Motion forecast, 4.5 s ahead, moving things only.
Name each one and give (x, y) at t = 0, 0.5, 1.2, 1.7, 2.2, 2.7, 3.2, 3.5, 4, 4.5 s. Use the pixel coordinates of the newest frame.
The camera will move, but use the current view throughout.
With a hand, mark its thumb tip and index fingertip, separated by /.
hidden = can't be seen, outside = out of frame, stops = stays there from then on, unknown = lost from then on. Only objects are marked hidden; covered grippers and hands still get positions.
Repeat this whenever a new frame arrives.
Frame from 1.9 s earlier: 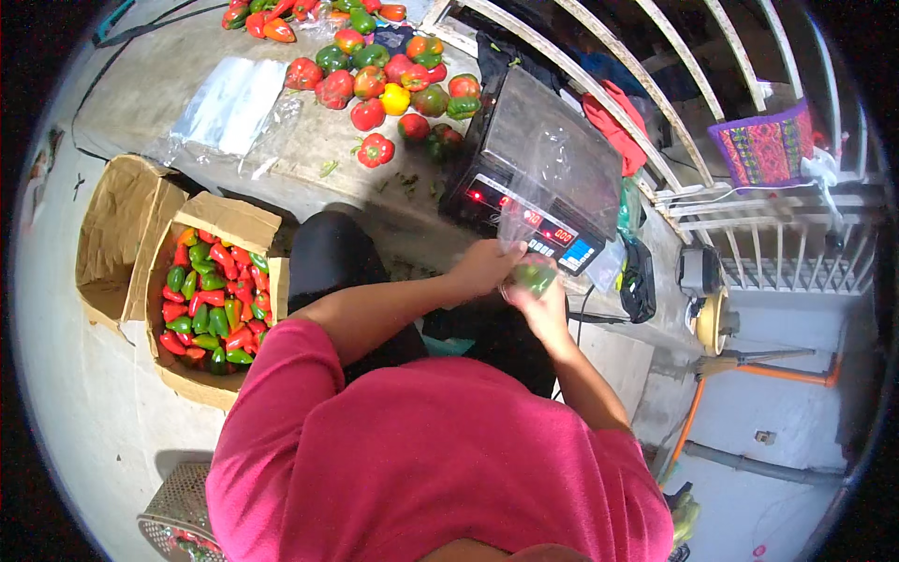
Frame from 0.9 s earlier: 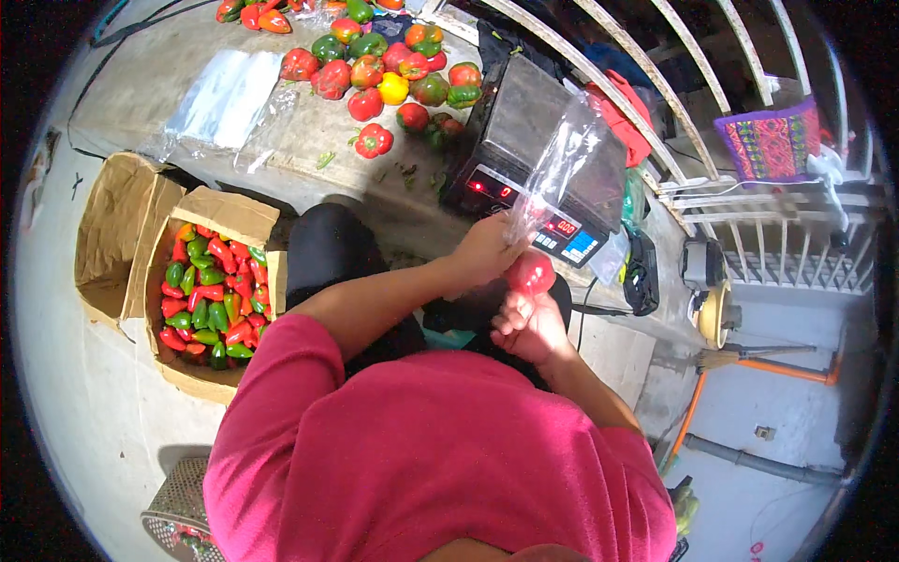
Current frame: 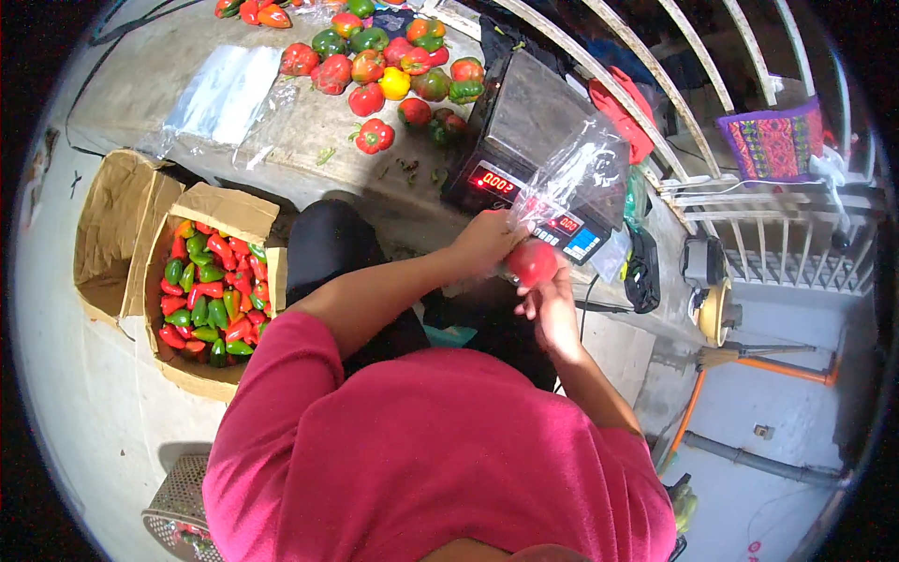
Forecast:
clear plastic bag with red and green peppers: (532, 257) (535, 265) (520, 321) (506, 364) (492, 479) (489, 531) (583, 364) (594, 408) (607, 468) (601, 343)
left hand: (528, 229)/(519, 233) (530, 242)/(526, 246) (536, 326)/(540, 316) (539, 349)/(521, 355) (528, 458)/(499, 456) (454, 533)/(423, 527) (568, 379)/(577, 337) (537, 446)/(572, 428) (613, 413)/(646, 358) (588, 330)/(591, 296)
right hand: (538, 274)/(537, 255) (531, 275)/(524, 254) (542, 290)/(533, 261) (727, 389)/(730, 384) (528, 463)/(537, 460) (586, 509)/(591, 501) (741, 312)/(744, 303) (717, 269)/(719, 262) (728, 389)/(734, 377) (715, 309)/(716, 302)

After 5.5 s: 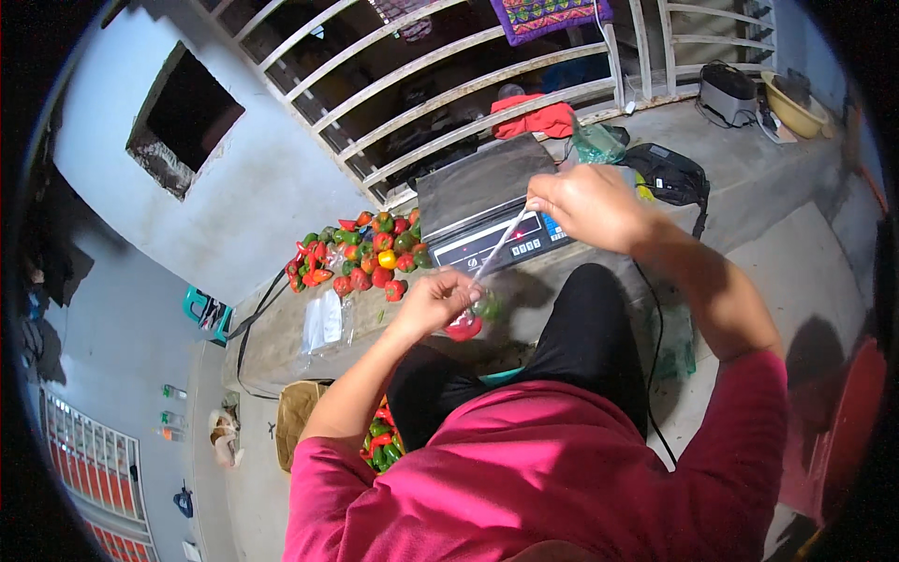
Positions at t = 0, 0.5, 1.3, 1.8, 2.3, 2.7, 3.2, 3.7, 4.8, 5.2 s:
clear plastic bag with red and green peppers: (472, 312) (484, 294) (481, 326) (488, 342) (496, 280) (503, 304) (526, 310) (547, 293) (553, 290) (558, 296)
left hand: (475, 292)/(471, 296) (450, 273)/(453, 276) (466, 301)/(467, 302) (475, 314)/(477, 312) (460, 278)/(464, 276) (480, 296)/(477, 296) (513, 284)/(515, 278) (544, 293)/(546, 294) (554, 296)/(556, 299) (563, 299)/(568, 302)
right hand: (536, 200)/(544, 199) (503, 305)/(504, 327) (520, 253)/(520, 272) (513, 286)/(517, 305) (493, 322)/(494, 346) (493, 284)/(503, 292) (522, 292)/(523, 277) (550, 299)/(554, 288) (560, 299)/(564, 293) (571, 293)/(572, 285)

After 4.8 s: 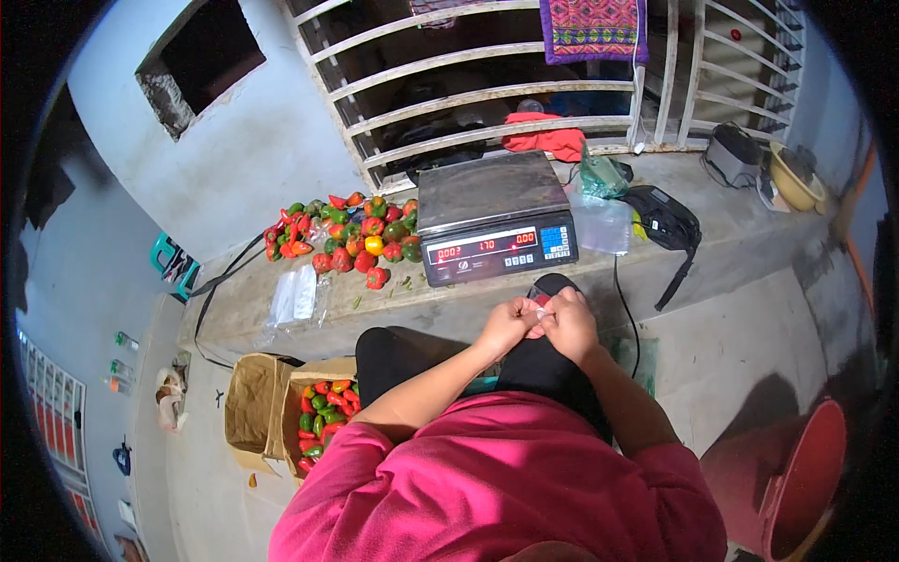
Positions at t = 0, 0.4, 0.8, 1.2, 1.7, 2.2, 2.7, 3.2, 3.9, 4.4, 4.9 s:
clear plastic bag with red and green peppers: (541, 306) (544, 313) (544, 316) (543, 317) (332, 356) (261, 385) hidden hidden hidden hidden hidden
round red pepper with green stem: (377, 277) (377, 277) (377, 277) (377, 277) (377, 277) (377, 277) (389, 272) (379, 281) (379, 240) (427, 209) (458, 202)
smooth red pepper: (365, 261) (365, 261) (365, 261) (365, 261) (365, 261) (365, 261) (363, 260) (365, 273) (366, 232) (417, 195) (448, 186)
left hand: (541, 312)/(542, 316) (549, 317)/(552, 321) (550, 307)/(557, 313) (544, 312)/(549, 319) (313, 355)/(322, 352) (277, 370)/(281, 373) (401, 270)/(387, 254) (372, 265)/(373, 264) (392, 246)/(371, 239) (438, 220)/(420, 211) (467, 217)/(451, 203)
right hand: (545, 316)/(551, 312) (556, 312)/(560, 305) (559, 322)/(563, 316) (546, 327)/(553, 319) (557, 332)/(560, 316) (550, 329)/(554, 318) (553, 322)/(555, 310) (566, 327)/(570, 317) (554, 327)/(558, 314) (575, 251)/(579, 245) (563, 254)/(575, 249)

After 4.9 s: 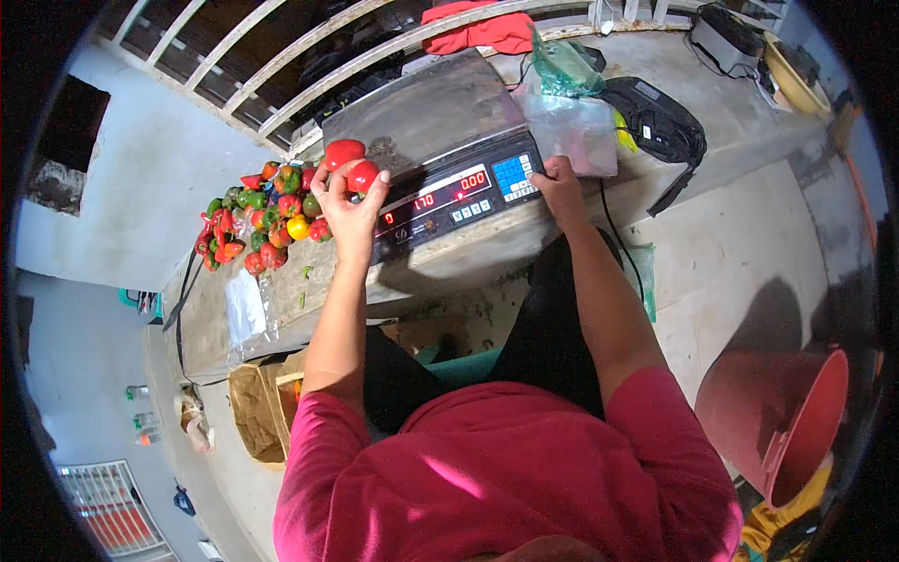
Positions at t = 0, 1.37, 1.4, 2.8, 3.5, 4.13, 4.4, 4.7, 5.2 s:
round red pepper with green stem: (361, 176) (396, 151) stops
smooth red pepper: (343, 153) (383, 111) (382, 112) (375, 115) stops
small red-green pepper: (289, 205) (289, 205) (289, 205) (291, 202) (361, 149) (354, 147) stops
left hand: (386, 178)/(361, 165) (410, 127)/(374, 98) (410, 126)/(374, 98) (305, 218)/(287, 197) (360, 155)/(356, 137) (368, 156)/(346, 128) (366, 157)/(345, 130) (355, 177)/(329, 154) (409, 290)/(400, 271)
right hand: (529, 178)/(544, 167) (538, 159)/(555, 159) (538, 159)/(556, 159) (566, 151)/(574, 154) (555, 151)/(567, 152) (559, 146)/(565, 155) (559, 146)/(563, 157) (554, 158)/(558, 162) (575, 157)/(585, 153)

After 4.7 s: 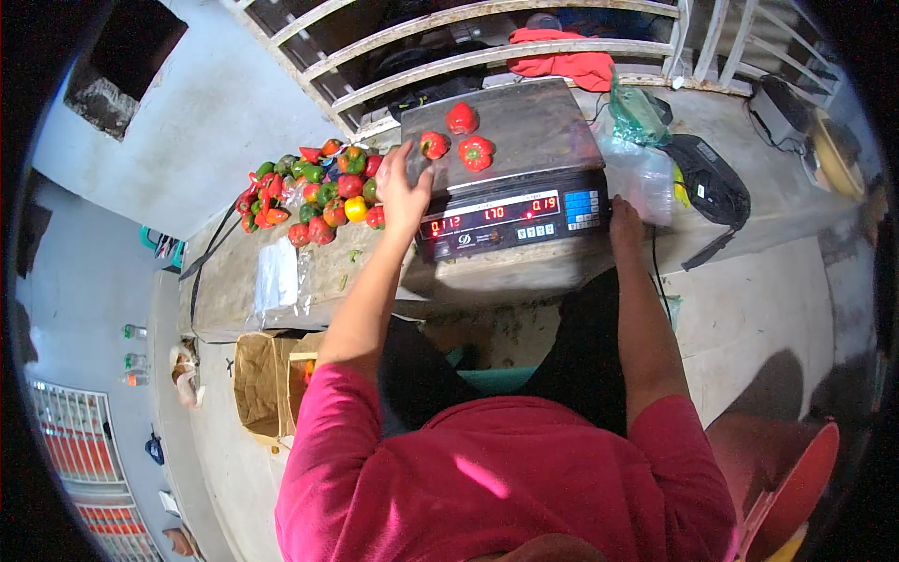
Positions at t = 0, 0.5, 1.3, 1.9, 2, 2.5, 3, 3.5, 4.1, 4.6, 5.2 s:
empty clear plastic bag: hidden (642, 174) (647, 175) (631, 84) (626, 82) (479, 287) (521, 311) (530, 279) (546, 299) (497, 325) (491, 327)
left hand: (429, 173)/(409, 144) (455, 294)/(451, 274) (460, 284)/(463, 275) (458, 284)/(461, 276) (460, 282)/(459, 270) (500, 301)/(500, 281) (535, 318)/(514, 277) (435, 280)/(447, 271) (443, 270)/(447, 284) (467, 287)/(470, 299) (462, 283)/(471, 296)
right hand: (613, 197)/(614, 202) (631, 200)/(640, 198) (629, 172)/(632, 161) (651, 31)/(664, 36) (647, 18)/(663, 27) (486, 312)/(492, 308) (518, 312)/(551, 308) (609, 222)/(623, 249) (607, 225)/(618, 205) (476, 309)/(483, 292) (473, 304)/(476, 285)

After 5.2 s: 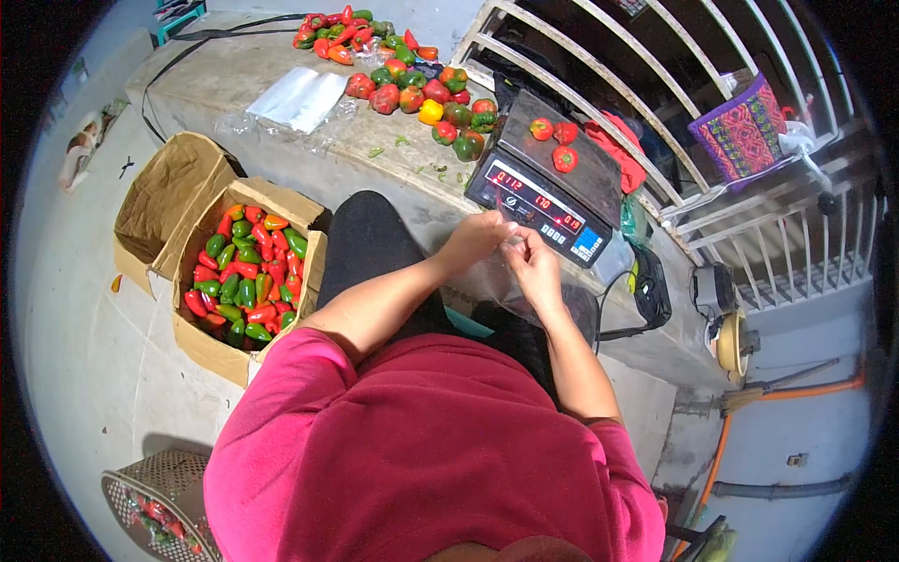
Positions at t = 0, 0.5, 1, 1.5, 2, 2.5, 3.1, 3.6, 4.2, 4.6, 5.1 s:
round red pepper with green stem: (565, 159) (565, 159) (565, 159) (565, 159) (565, 159) (565, 159) (565, 159) (565, 159) (558, 170) (555, 178) (550, 187)
smooth red pepper: (566, 132) (566, 132) (566, 132) (566, 132) (566, 132) (566, 132) (566, 132) (566, 132) (566, 132) (569, 130) (556, 153)
empty clear plastic bag: (503, 274) (498, 268) (494, 261) (503, 253) (505, 244) (484, 257) (500, 265) (516, 252) (512, 274) (497, 303) (493, 270)
left hand: (511, 227)/(503, 241) (509, 224)/(505, 233) (502, 223)/(506, 223) (484, 198)/(496, 209) (479, 202)/(478, 199) (486, 202)/(486, 197) (500, 253)/(498, 255) (495, 234)/(494, 232) (492, 256)/(490, 232) (475, 278)/(510, 280) (482, 249)/(475, 248)
right hand: (503, 248)/(512, 237) (510, 241)/(510, 240) (507, 236)/(510, 229) (542, 227)/(535, 228) (530, 222)/(523, 224) (500, 233)/(504, 237) (528, 245)/(526, 235) (547, 250)/(536, 233) (537, 139)/(576, 126) (528, 133)/(557, 125) (530, 152)/(547, 143)

